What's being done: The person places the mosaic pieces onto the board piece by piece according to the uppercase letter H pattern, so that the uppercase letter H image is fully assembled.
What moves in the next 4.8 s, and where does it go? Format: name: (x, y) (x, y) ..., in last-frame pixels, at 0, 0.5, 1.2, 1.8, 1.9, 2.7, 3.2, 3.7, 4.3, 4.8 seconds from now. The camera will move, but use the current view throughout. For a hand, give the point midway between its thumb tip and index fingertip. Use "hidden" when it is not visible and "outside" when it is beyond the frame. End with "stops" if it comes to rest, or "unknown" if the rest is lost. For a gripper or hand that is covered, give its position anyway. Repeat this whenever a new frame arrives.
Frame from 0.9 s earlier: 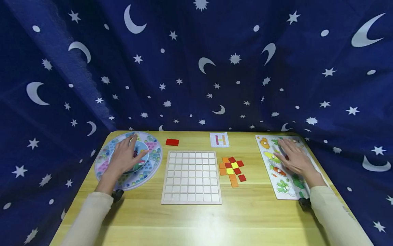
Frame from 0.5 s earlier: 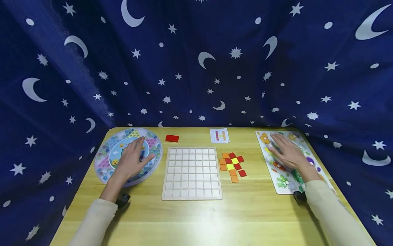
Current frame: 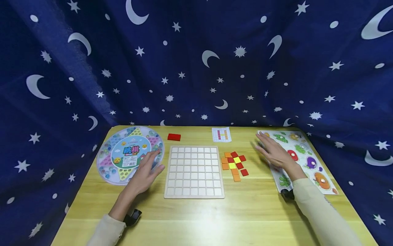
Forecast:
red square mosaic tile: (234, 154) (234, 154) (234, 154) (234, 153) (234, 152) (234, 150) (233, 151) (218, 149) (186, 152) (186, 154)
left hand: (165, 158) (178, 175) (182, 187) stops
right hand: (261, 141) (236, 147) (238, 154) (237, 153) (237, 152) (238, 152) (237, 152) (222, 151) (190, 155) (190, 156)

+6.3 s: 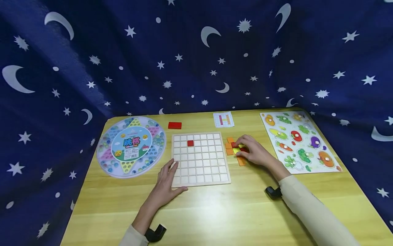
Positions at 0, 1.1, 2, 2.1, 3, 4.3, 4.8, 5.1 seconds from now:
red square mosaic tile: hidden (249, 156) (249, 157) (249, 157) (220, 147) (190, 150) stops
right hand: (240, 152) (253, 158) (253, 160) (253, 160) (225, 151) (193, 152) (230, 146) (247, 148)

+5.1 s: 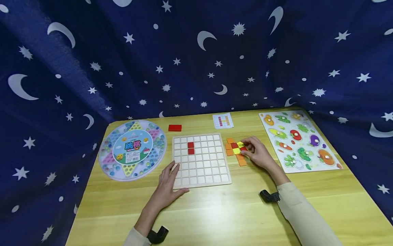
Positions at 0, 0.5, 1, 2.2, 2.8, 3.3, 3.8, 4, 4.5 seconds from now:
red square mosaic tile: (243, 149) (243, 149) (243, 149) (217, 147) (191, 156) stops
right hand: (246, 148) (248, 150) (248, 150) (221, 147) (193, 157) (193, 158) (194, 158) (204, 153) (250, 140)

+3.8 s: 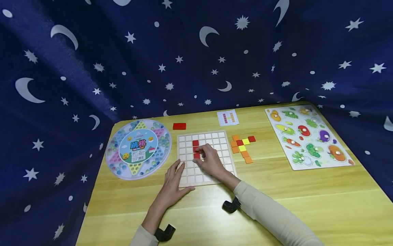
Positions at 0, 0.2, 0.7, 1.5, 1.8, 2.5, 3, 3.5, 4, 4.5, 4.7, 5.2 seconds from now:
red square mosaic tile: (252, 139) (252, 139) (252, 139) (252, 139) (252, 139) (252, 138) (243, 139) (199, 159) (196, 163) stops
right hand: (199, 156) (209, 151) (256, 137) (257, 138) (257, 138) (257, 138) (247, 138) (203, 159) (198, 165) stops

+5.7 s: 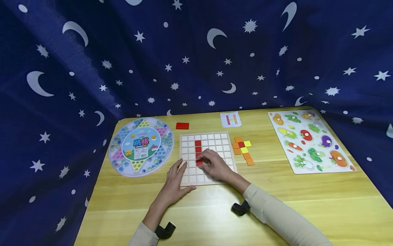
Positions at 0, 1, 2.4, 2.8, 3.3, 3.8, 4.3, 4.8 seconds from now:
right hand: (202, 164) (245, 144) (250, 139) stops

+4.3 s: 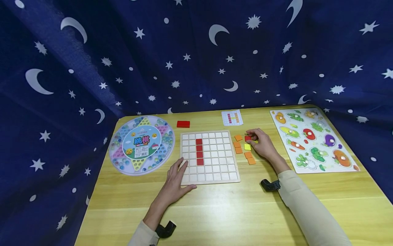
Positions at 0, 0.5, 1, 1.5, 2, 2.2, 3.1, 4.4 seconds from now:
red square mosaic tile: (248, 138) (248, 138) (233, 142) (200, 166) stops
right hand: (253, 137) (253, 137) (237, 141) (202, 167) (202, 170) (202, 170) (204, 169) (259, 142)

